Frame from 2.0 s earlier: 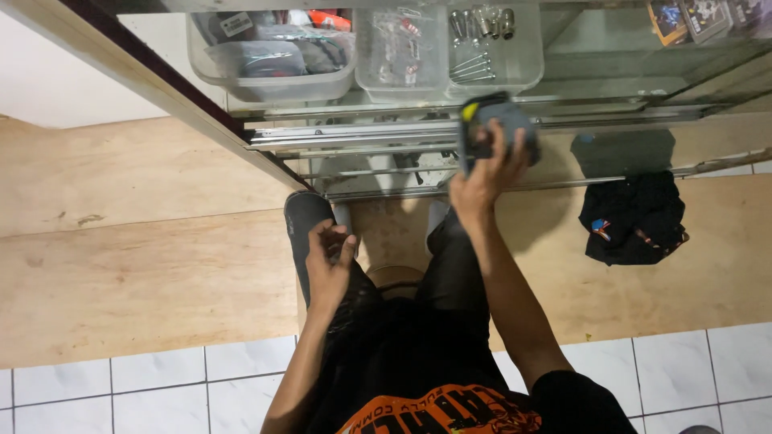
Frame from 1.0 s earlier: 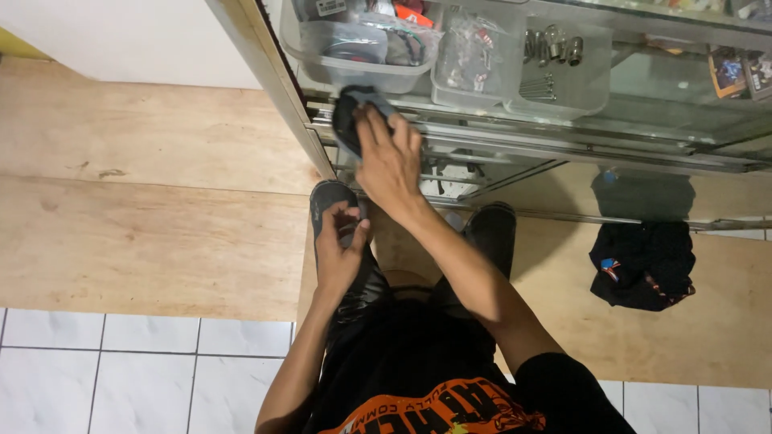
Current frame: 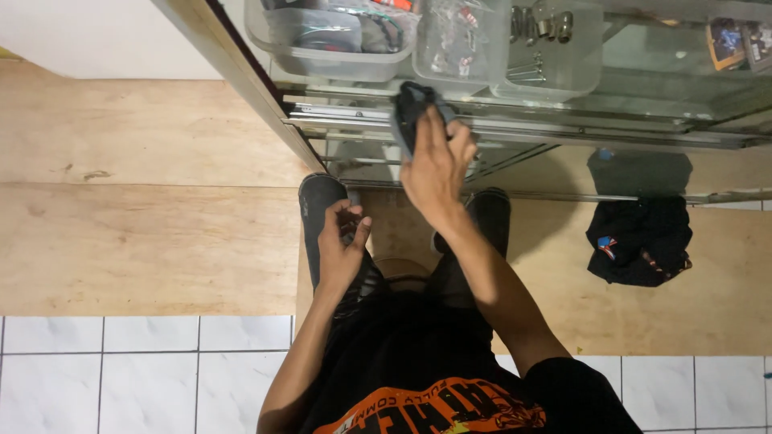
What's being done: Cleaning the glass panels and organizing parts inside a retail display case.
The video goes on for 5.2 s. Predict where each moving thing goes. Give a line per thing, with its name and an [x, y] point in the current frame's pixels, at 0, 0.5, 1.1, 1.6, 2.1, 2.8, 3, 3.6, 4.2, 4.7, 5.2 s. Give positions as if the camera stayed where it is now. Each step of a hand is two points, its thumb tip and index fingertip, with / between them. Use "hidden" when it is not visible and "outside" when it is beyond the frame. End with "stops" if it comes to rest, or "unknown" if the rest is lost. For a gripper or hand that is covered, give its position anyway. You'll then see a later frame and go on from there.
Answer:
gray and yellow cleaning cloth: [425, 118] [506, 132] [352, 120] [496, 129] [591, 167] [613, 95] [599, 80] [614, 80] [630, 79] [561, 127] [549, 138]
left hand: [368, 220]/[351, 203] [378, 223]/[364, 206] [367, 229]/[352, 215] [392, 222]/[379, 205] [436, 221]/[424, 196] [447, 241]/[437, 219] [425, 239]/[416, 220] stops
right hand: [412, 159]/[424, 116] [491, 159]/[507, 127] [353, 138]/[327, 118] [469, 159]/[472, 135] [581, 184]/[574, 174] [588, 127]/[591, 89] [576, 95]/[578, 71] [589, 32]/[589, 34] [605, 114]/[616, 79] [520, 144]/[559, 110] [521, 154]/[546, 133]

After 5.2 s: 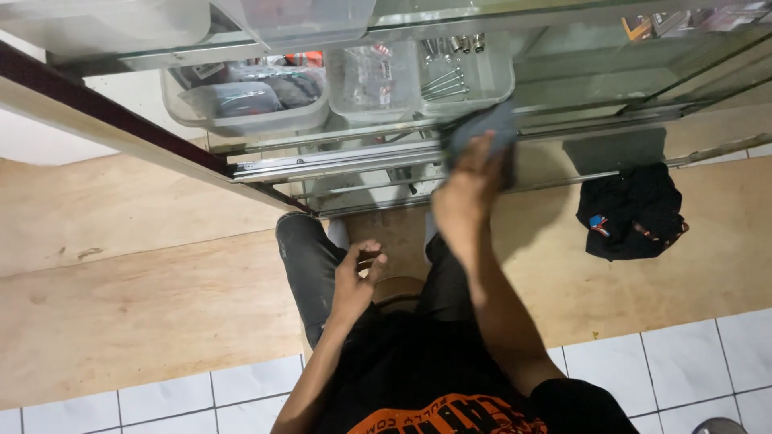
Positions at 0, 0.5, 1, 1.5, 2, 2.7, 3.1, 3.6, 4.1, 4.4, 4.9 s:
gray and yellow cleaning cloth: [482, 142] [341, 164] [457, 148] [397, 160] [328, 173] [389, 165] [293, 181] [426, 161] [351, 163] [303, 183] [416, 143]
left hand: [383, 258]/[375, 244] [368, 260]/[361, 249] [367, 261]/[359, 251] [332, 271]/[317, 259] stops
right hand: [458, 163]/[481, 137] [355, 194]/[328, 163] [428, 181]/[453, 147] [410, 175]/[401, 150] [346, 191]/[316, 167] [383, 191]/[380, 162] [297, 202]/[286, 185] [420, 185]/[415, 157] [356, 185]/[348, 158] [312, 192]/[288, 173] [408, 159]/[416, 128]

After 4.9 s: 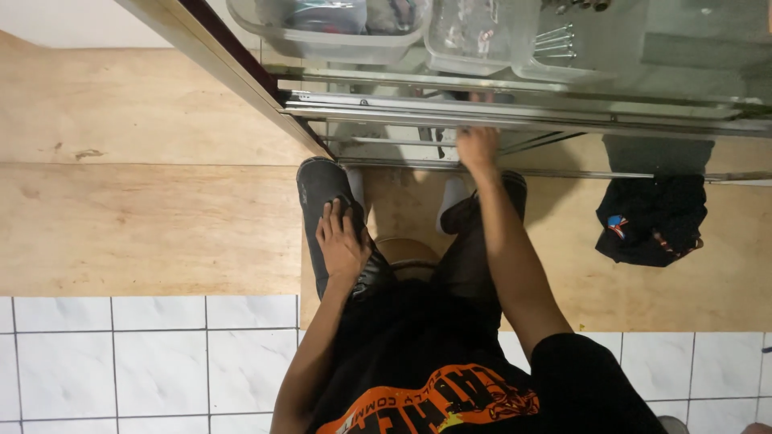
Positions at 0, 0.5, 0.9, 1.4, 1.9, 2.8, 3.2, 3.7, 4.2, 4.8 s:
gray and yellow cleaning cloth: [470, 108] [471, 137] [384, 133] [403, 137] [377, 141] [423, 163] [533, 137] [375, 112] [528, 113] [626, 103]
right hand: [457, 124]/[475, 91] [455, 130]/[471, 129] [373, 132]/[377, 129] [394, 141]/[393, 137] [379, 143]/[376, 136] [423, 174]/[422, 169] [481, 151]/[523, 126] [391, 151]/[373, 107] [488, 151]/[521, 117] [603, 134]/[626, 106]

